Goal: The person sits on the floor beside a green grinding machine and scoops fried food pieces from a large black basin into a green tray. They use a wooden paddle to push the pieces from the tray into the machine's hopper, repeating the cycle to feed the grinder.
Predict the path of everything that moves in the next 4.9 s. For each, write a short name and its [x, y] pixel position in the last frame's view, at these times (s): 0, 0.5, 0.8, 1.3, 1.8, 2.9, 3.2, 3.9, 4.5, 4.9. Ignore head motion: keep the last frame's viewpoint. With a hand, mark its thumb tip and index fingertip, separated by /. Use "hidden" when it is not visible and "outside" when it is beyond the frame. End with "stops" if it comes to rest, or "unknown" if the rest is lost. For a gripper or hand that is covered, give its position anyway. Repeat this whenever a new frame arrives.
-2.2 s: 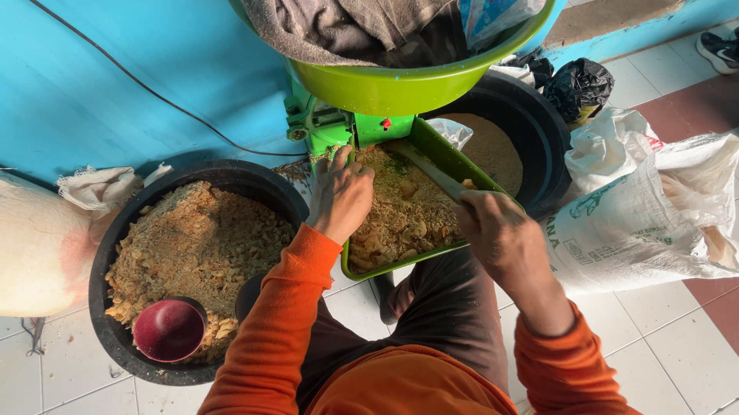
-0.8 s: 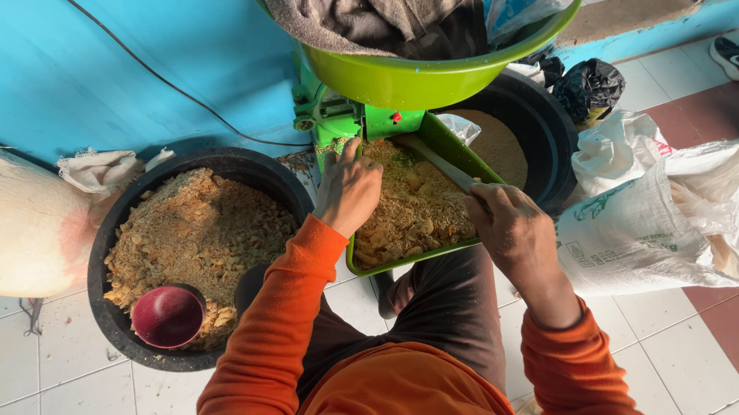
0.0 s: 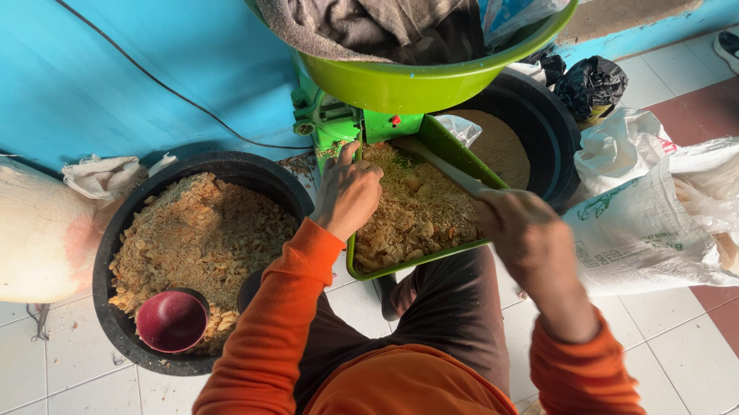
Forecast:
wooden paddle: [450, 172] [453, 181] [428, 186] [448, 180] [456, 176] [448, 176] [451, 172] [466, 182] [439, 180] [438, 181]
right hand: [481, 204]/[487, 194] [483, 225]/[489, 213] [447, 230]/[448, 210] [476, 218]/[481, 204] [490, 215]/[493, 203] [473, 211]/[478, 199] [477, 203]/[480, 192] [500, 222]/[505, 205] [464, 213]/[467, 197] [466, 214]/[468, 198]

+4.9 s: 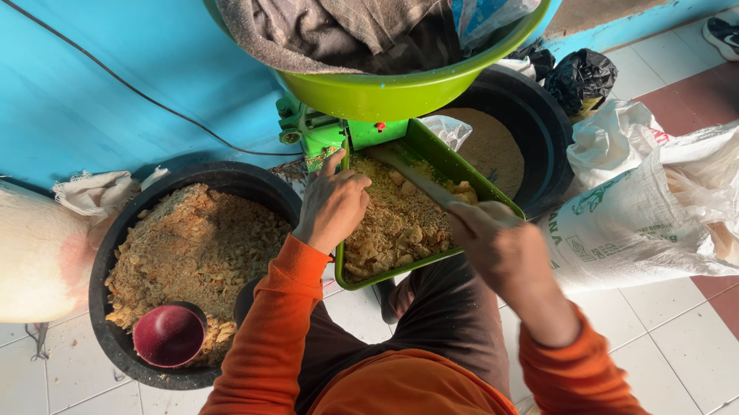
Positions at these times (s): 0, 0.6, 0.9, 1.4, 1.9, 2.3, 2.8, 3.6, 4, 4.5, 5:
wooden paddle: [426, 186] [430, 179] [473, 193] [477, 191] [431, 175] [455, 178] [466, 207] [454, 192] [447, 185] [426, 183] [515, 217]
left hand: [360, 193]/[364, 183] [360, 192]/[365, 183] [361, 193]/[363, 187] [361, 191]/[362, 188] [360, 194]/[362, 186] [360, 193]/[363, 183] [361, 191]/[362, 186] [360, 194]/[361, 185] [359, 193]/[361, 187] [360, 193]/[363, 186] [401, 234]/[396, 215]
right hand: [456, 218]/[457, 201] [452, 214]/[450, 198] [532, 235]/[540, 222] [524, 217]/[530, 202] [449, 202]/[455, 191] [499, 215]/[503, 203] [530, 254]/[531, 233] [487, 227]/[494, 215] [473, 217]/[479, 206] [439, 205]/[447, 193] [595, 251]/[594, 231]

